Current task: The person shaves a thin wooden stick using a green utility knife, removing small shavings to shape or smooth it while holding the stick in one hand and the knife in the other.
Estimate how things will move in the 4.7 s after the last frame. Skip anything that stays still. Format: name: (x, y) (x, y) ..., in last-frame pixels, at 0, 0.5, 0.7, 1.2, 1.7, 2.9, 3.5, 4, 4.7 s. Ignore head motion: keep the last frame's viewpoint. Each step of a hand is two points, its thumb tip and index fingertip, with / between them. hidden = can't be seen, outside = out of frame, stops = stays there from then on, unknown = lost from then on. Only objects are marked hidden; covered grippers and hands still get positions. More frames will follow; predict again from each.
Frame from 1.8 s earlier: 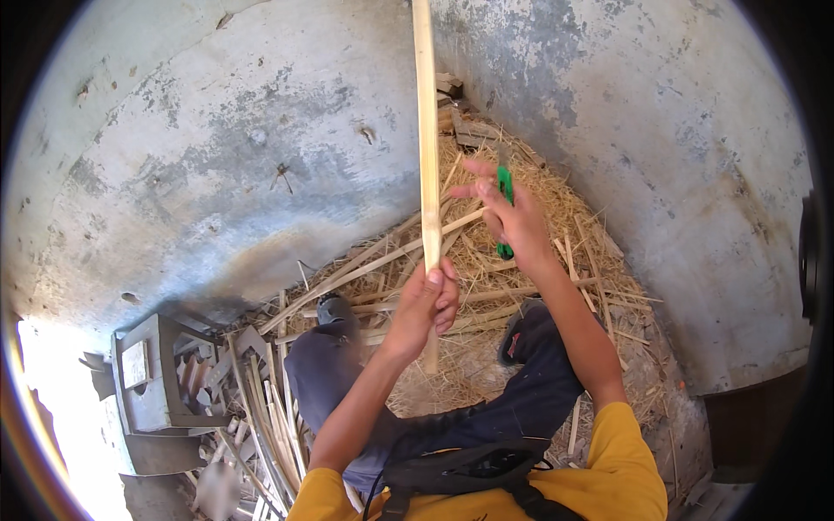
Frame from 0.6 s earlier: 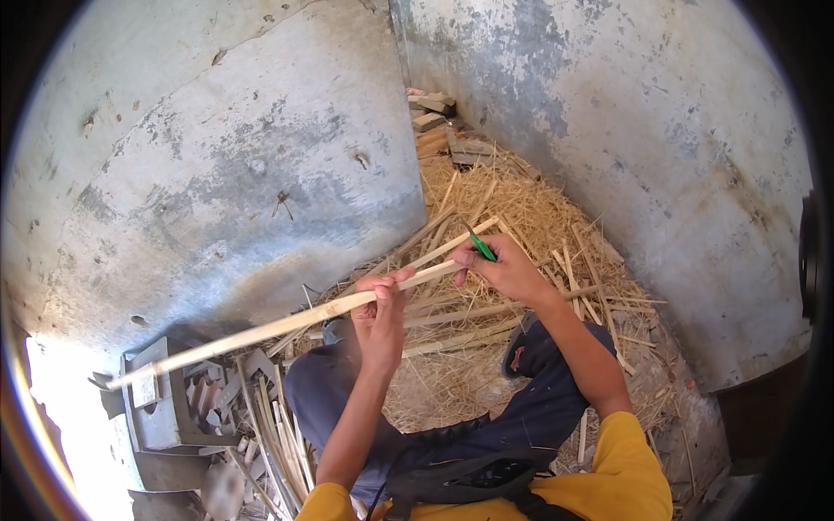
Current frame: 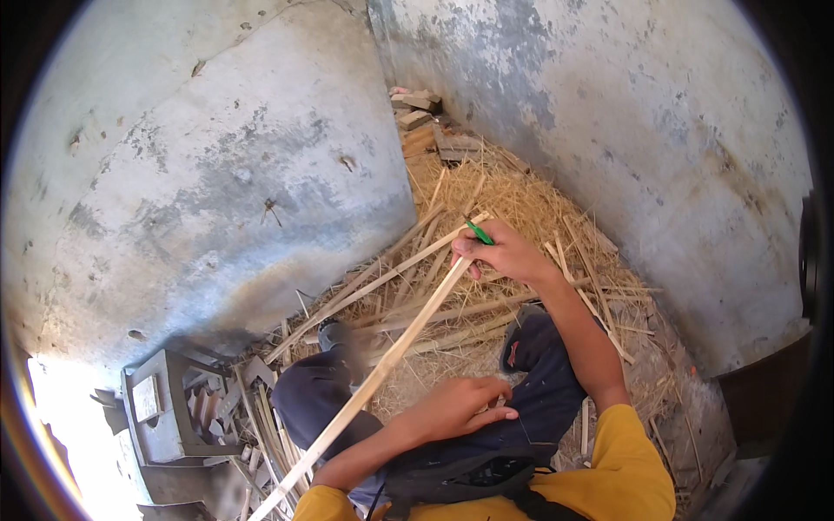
long pale wooden stick: (361, 396) (384, 356) (389, 338) (382, 333) (381, 332) (377, 351) (373, 345) (382, 345) (386, 368)
green utility knife: (482, 236) (481, 234) (486, 248) (441, 281) (456, 249) (464, 262) (438, 275) (440, 276) (530, 173)
left hand: (510, 408)/(498, 385) (415, 319)/(411, 338) (401, 312)/(399, 343) (388, 307)/(388, 340) (390, 309)/(384, 344) (391, 319)/(391, 353) (376, 318)/(381, 351) (403, 333)/(403, 324) (402, 360)/(400, 354)
right hand: (455, 245)/(457, 260) (460, 238)/(468, 208) (460, 256)/(472, 227) (424, 290)/(434, 274) (437, 258)/(447, 246) (443, 268)/(454, 261) (421, 288)/(429, 269) (420, 289)/(430, 269) (502, 173)/(507, 182)

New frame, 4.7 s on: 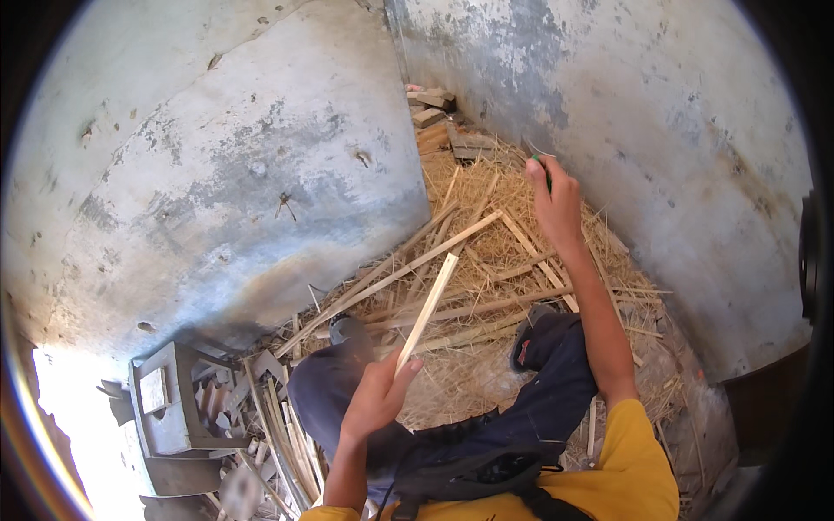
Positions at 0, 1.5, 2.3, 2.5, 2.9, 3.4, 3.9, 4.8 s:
long pale wooden stick: (400, 365) (397, 327) (415, 367) (409, 371) (395, 335) (400, 328) (404, 341) (403, 338)
green utility knife: (546, 175) (442, 311) (502, 203) (529, 187) (444, 304) (439, 318) (450, 281) (440, 318)
left hand: (417, 357)/(414, 351) (400, 349)/(404, 369) (413, 387)/(411, 410) (410, 392)/(410, 411) (399, 352)/(404, 370) (407, 352)/(408, 352) (408, 369)/(409, 382) (408, 359)/(408, 367)
right hand: (519, 173)/(524, 183) (418, 329)/(429, 308) (483, 199)/(485, 203) (510, 179)/(507, 187) (428, 318)/(434, 298) (423, 337)/(424, 318) (439, 282)/(445, 268) (424, 332)/(429, 315)

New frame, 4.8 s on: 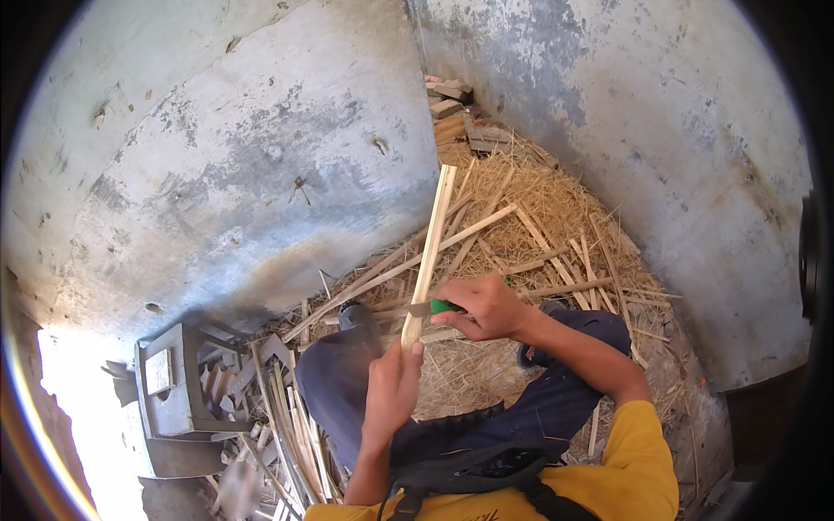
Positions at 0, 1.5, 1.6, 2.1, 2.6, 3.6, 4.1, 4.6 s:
long pale wooden stick: (413, 326) (403, 354) (402, 352) (408, 331) (411, 332) (412, 370) (405, 346) (404, 323)
green utility knife: (451, 306) (547, 175) (523, 200) (459, 282) (461, 278) (546, 166) (493, 222) (444, 309)
left hand: (417, 347)/(416, 355) (405, 381)/(405, 400) (403, 374)/(403, 391) (413, 357)/(410, 363) (416, 358)/(414, 364) (410, 402)/(410, 408) (409, 369)/(406, 378) (410, 344)/(407, 351)
right hand: (435, 319)/(441, 303) (530, 161)/(523, 174) (515, 175)/(506, 190) (440, 298)/(446, 273) (441, 295)/(447, 272) (521, 162)/(526, 167) (471, 230)/(475, 221) (424, 324)/(431, 306)

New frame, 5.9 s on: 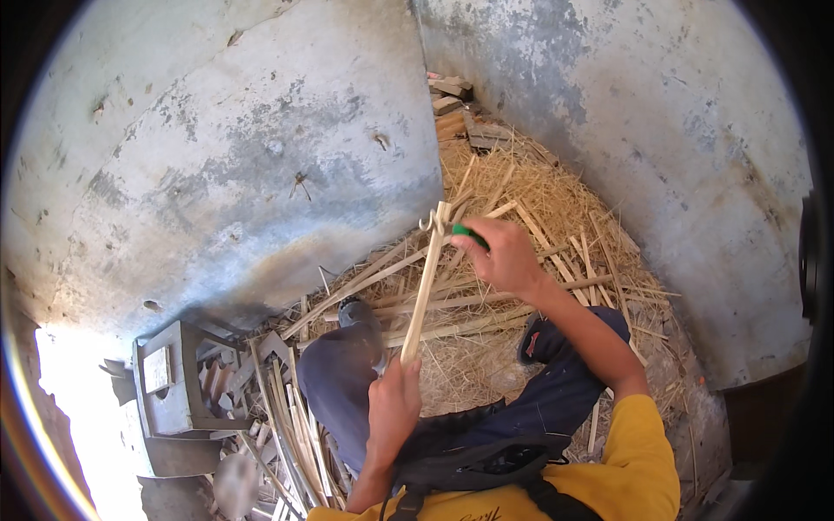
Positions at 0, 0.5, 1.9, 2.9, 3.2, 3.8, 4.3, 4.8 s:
long pale wooden stick: (410, 346) (401, 353) (406, 326) (405, 324) (407, 324) (406, 329) (421, 362) (406, 356)
green utility knife: (469, 236) (509, 203) (448, 315) (449, 313) (451, 310) (453, 301) (502, 196) (504, 215)
left hand: (416, 366)/(410, 374) (407, 374)/(403, 381) (413, 350)/(414, 366) (410, 350)/(414, 360) (412, 351)/(415, 364) (412, 357)/(413, 368) (420, 390)/(418, 401) (406, 383)/(407, 399)
right hand: (457, 236)/(462, 230) (490, 205)/(495, 207) (428, 337)/(432, 318) (425, 333)/(432, 316) (430, 329)/(436, 312) (430, 316)/(438, 301) (486, 196)/(493, 202) (478, 217)/(481, 209)

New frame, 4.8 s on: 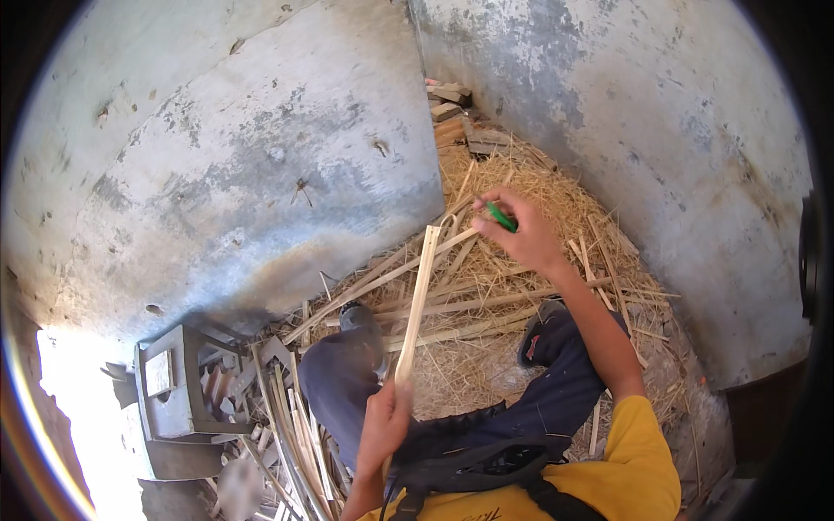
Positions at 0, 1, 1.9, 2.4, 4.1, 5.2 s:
long pale wooden stick: (407, 357) (423, 360) (413, 345) (410, 339) (407, 343) (401, 361)
green utility knife: (502, 218) (501, 229) (460, 288) (459, 293) (454, 294) (503, 205)
left hand: (407, 383)/(407, 400) (423, 387)/(421, 388) (414, 372)/(414, 395) (409, 370)/(408, 398) (412, 374)/(412, 378) (403, 387)/(404, 408)
right hand: (476, 219)/(480, 212) (479, 215)/(476, 223) (444, 300)/(452, 282) (439, 310)/(447, 291) (434, 311)/(441, 294) (490, 207)/(492, 205)

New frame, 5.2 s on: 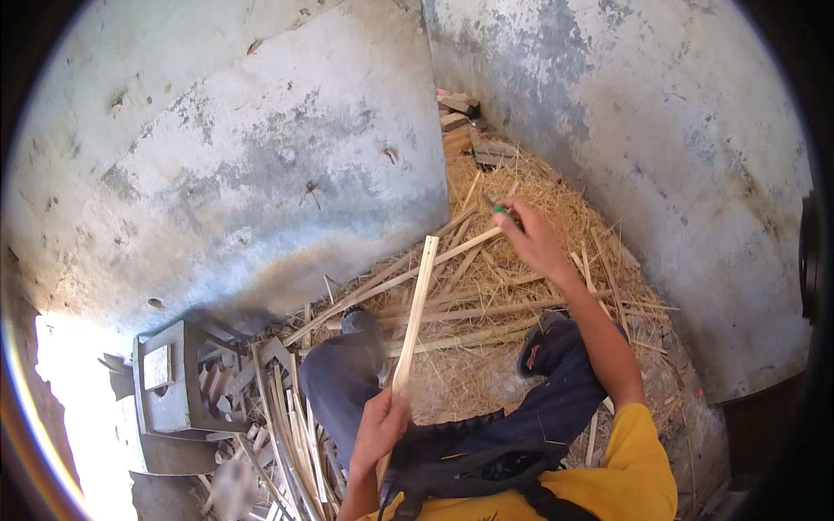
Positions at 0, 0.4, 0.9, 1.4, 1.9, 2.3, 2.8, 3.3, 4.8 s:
long pale wooden stick: (404, 365) (412, 340) (420, 331) (418, 328) (414, 319) (422, 325) (431, 360) (409, 330) (415, 361)
green utility knife: (508, 215) (461, 285) (456, 302) (454, 310) (451, 313) (464, 277) (517, 192) (461, 286) (506, 215)
left hand: (405, 390)/(405, 411) (411, 363)/(417, 387) (411, 351)/(418, 378) (408, 339)/(416, 371) (414, 332)/(424, 345) (419, 343)/(425, 362) (419, 384)/(421, 392) (413, 347)/(415, 365) (420, 379)/(420, 391)
right hand: (496, 216)/(498, 215) (448, 296)/(448, 275) (441, 318)/(443, 296) (439, 325)/(442, 303) (436, 326)/(440, 305) (452, 285)/(458, 268) (502, 193)/(503, 199) (449, 297)/(452, 281) (495, 216)/(500, 220)

